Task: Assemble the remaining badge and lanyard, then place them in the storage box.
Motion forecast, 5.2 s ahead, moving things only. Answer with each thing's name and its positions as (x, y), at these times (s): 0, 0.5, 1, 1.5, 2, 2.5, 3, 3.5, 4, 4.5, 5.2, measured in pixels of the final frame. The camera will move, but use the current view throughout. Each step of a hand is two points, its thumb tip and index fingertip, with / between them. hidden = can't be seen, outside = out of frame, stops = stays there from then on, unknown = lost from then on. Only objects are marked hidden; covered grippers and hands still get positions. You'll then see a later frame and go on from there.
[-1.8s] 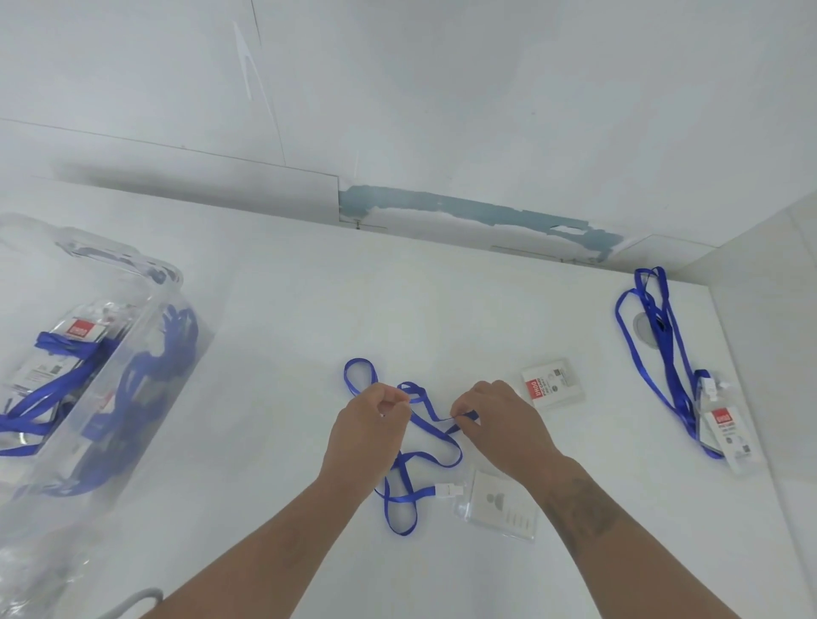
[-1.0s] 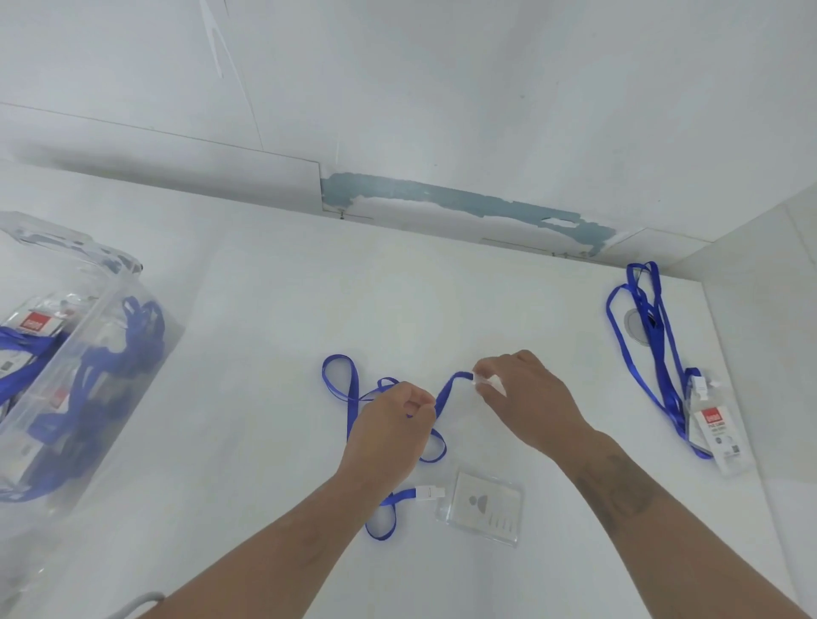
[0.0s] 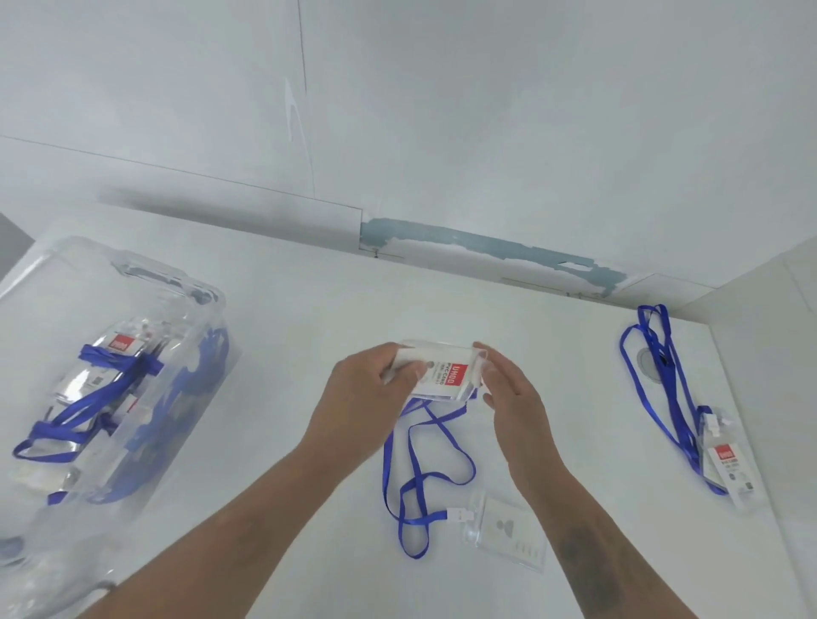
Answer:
red-label badge holder with blue lanyard: (437, 375) (395, 336) (386, 404) (364, 345) (367, 409) (363, 341) (354, 395) (370, 389) (373, 368) (385, 399) (268, 391)
left hand: (416, 360)/(423, 371) (388, 333)/(397, 329) (388, 384)/(394, 388) (362, 341)/(374, 336) (363, 395)/(375, 394) (357, 339)/(373, 332) (349, 383)/(360, 380) (362, 379)/(382, 380) (359, 368)/(368, 358) (378, 361)/(384, 360) (269, 359)/(271, 352)
right hand: (487, 363)/(472, 346) (400, 398)/(379, 419) (403, 365)/(404, 376) (394, 402)/(381, 419) (401, 374)/(386, 377) (390, 391)/(382, 408) (389, 381)/(380, 382) (383, 388)/(391, 387) (399, 340)/(381, 348) (392, 352)/(392, 374) (334, 334)/(312, 335)

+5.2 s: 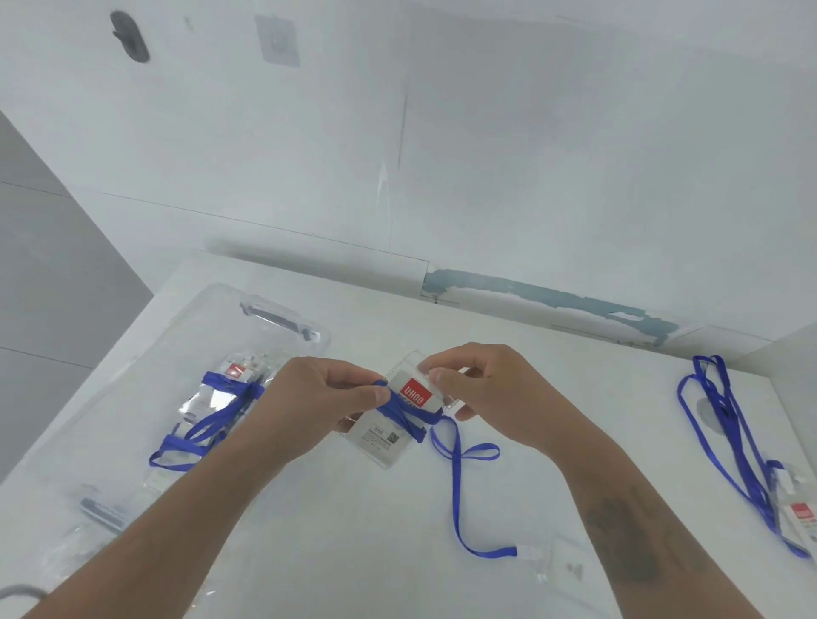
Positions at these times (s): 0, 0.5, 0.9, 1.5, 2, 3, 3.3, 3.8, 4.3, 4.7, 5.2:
red-label badge holder with blue lanyard: (398, 411) (230, 397) (206, 410) (194, 413) (197, 415) (188, 422) stops
left hand: (384, 387)/(385, 382) (209, 375)/(220, 376) (190, 396)/(186, 403) (180, 397)/(177, 420) (189, 411)/(180, 438) (174, 390)/(170, 374) (241, 372)/(234, 352) (355, 458)/(355, 429) (525, 556)/(526, 524) (529, 548)/(537, 518) (523, 563)/(545, 554)
right hand: (436, 369)/(417, 369) (258, 345)/(255, 347) (221, 360)/(222, 364) (207, 373)/(203, 382) (213, 376)/(209, 391) (236, 329)/(233, 330) (323, 365)/(319, 356) (462, 472)/(453, 457) (584, 582)/(577, 543) (584, 590)/(578, 529) (590, 575)/(600, 558)

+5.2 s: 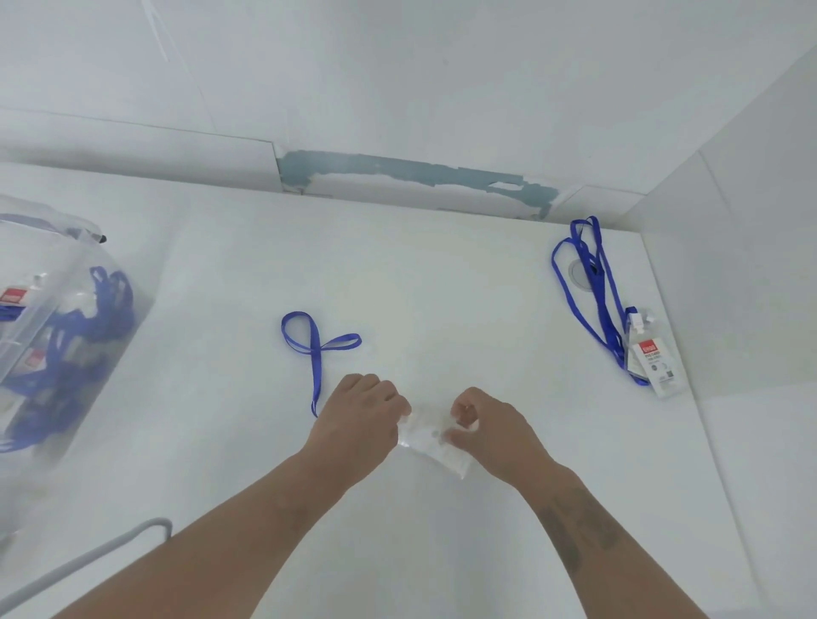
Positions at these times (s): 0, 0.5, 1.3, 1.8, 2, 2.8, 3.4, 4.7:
clear badge holder with gray-icon card and blue lanyard: (434, 442) (413, 397) (315, 316) (294, 389) (301, 364) (251, 360) (193, 338) (111, 331)
left hand: (381, 436)/(401, 424) (390, 403)/(389, 406) (281, 315)/(293, 317) (259, 368)/(276, 371) (240, 356)/(257, 363) (211, 357)/(220, 373) (146, 345)/(157, 357) (49, 329)/(66, 327)
right hand: (443, 434)/(454, 418) (410, 417)/(417, 419) (298, 367)/(303, 408) (281, 333)/(293, 344) (285, 329)/(288, 354) (247, 390)/(278, 415) (151, 372)/(209, 354) (117, 286)/(89, 296)

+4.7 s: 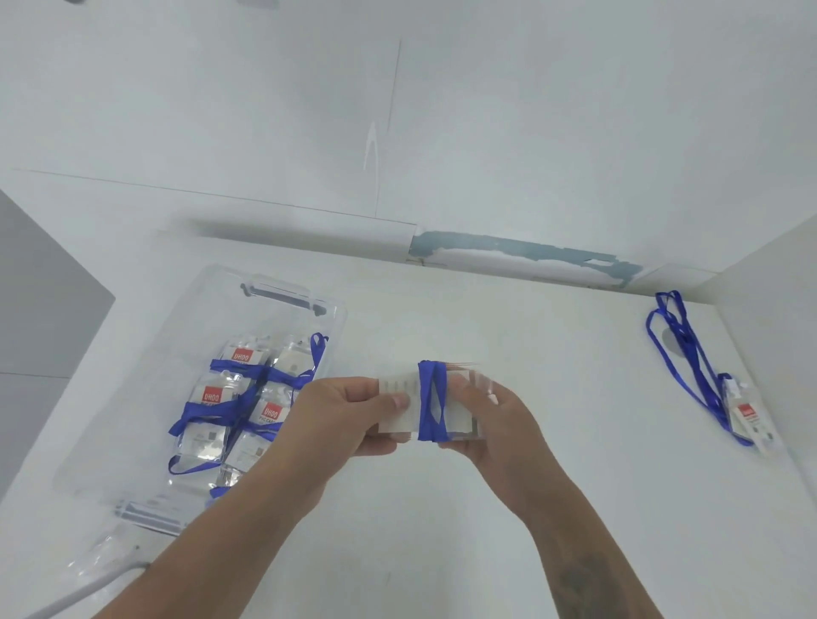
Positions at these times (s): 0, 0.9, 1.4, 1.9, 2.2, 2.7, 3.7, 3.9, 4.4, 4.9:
clear badge holder with gray-icon card and blue lanyard: (431, 401) (276, 399) (179, 383) (199, 387) (194, 385) (187, 411) (186, 414) (180, 417) (156, 396) hidden
left hand: (399, 399)/(410, 398) (266, 379)/(271, 381) (175, 369)/(182, 366) (184, 375)/(193, 373) (181, 386)/(201, 401) (184, 406)/(197, 410) (173, 417)/(183, 425) (170, 416)/(167, 429) (168, 387)/(168, 389) (241, 344)/(201, 277)
right hand: (458, 370)/(427, 375) (318, 379)/(318, 349) (210, 344)/(214, 332) (216, 370)/(234, 334) (216, 366)/(227, 329) (200, 407)/(219, 373) (211, 387)/(217, 391) (208, 396)/(216, 398) (212, 354)/(214, 356) (319, 338)/(347, 277)

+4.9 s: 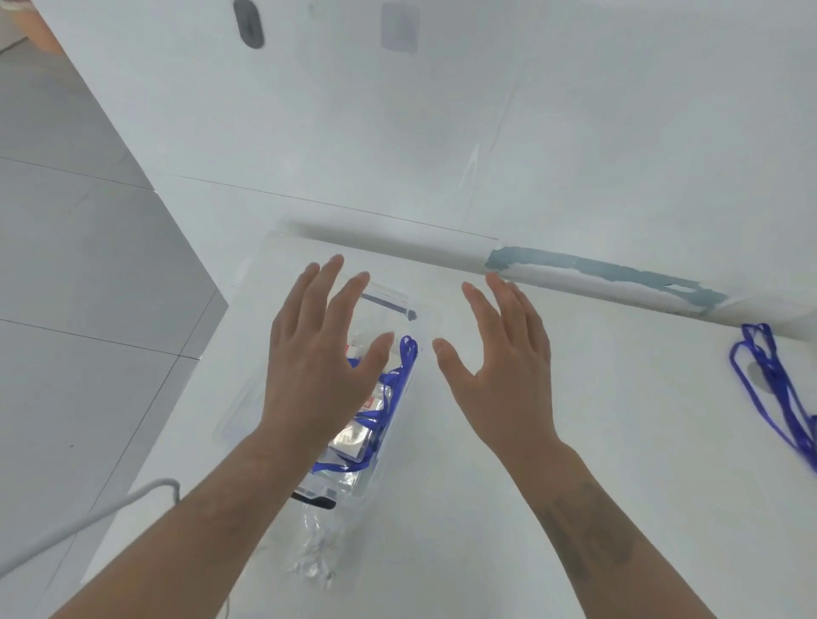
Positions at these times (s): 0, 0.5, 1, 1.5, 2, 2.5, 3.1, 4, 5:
left hand: (384, 335)/(359, 277) (443, 339)/(423, 281) (677, 386)/(654, 334) outside/(810, 389) outside outside outside outside outside
right hand: (444, 336)/(472, 286) (499, 360)/(529, 311) (732, 408)/(756, 365) outside outside outside outside outside outside

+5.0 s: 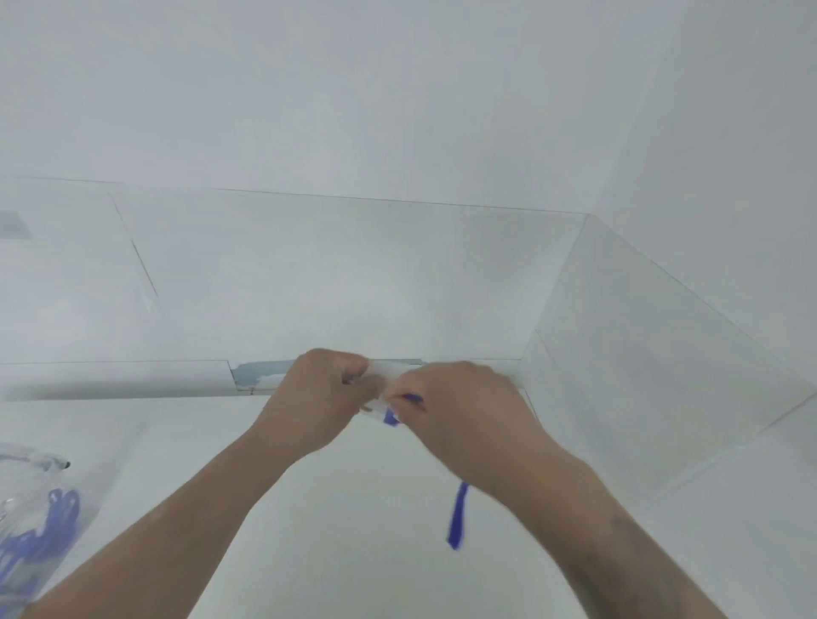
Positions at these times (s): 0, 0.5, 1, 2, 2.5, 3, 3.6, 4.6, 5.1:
red-label badge holder with blue lanyard: (386, 391) (405, 355) (376, 404) (352, 448) (354, 394) (298, 447) (282, 434) (41, 502) outside
left hand: (388, 379)/(378, 405) (380, 356)/(393, 360) (359, 392)/(356, 414) (335, 435)/(343, 451) (333, 401)/(349, 397) (278, 418)/(295, 404) (252, 431)/(256, 420) (7, 487)/(29, 477) outside
right hand: (399, 385)/(404, 410) (424, 388)/(421, 393) (389, 396)/(379, 404) (367, 437)/(370, 454) (356, 365)/(341, 378) (300, 415)/(298, 423) (310, 425)/(316, 396) (83, 488)/(80, 475) outside

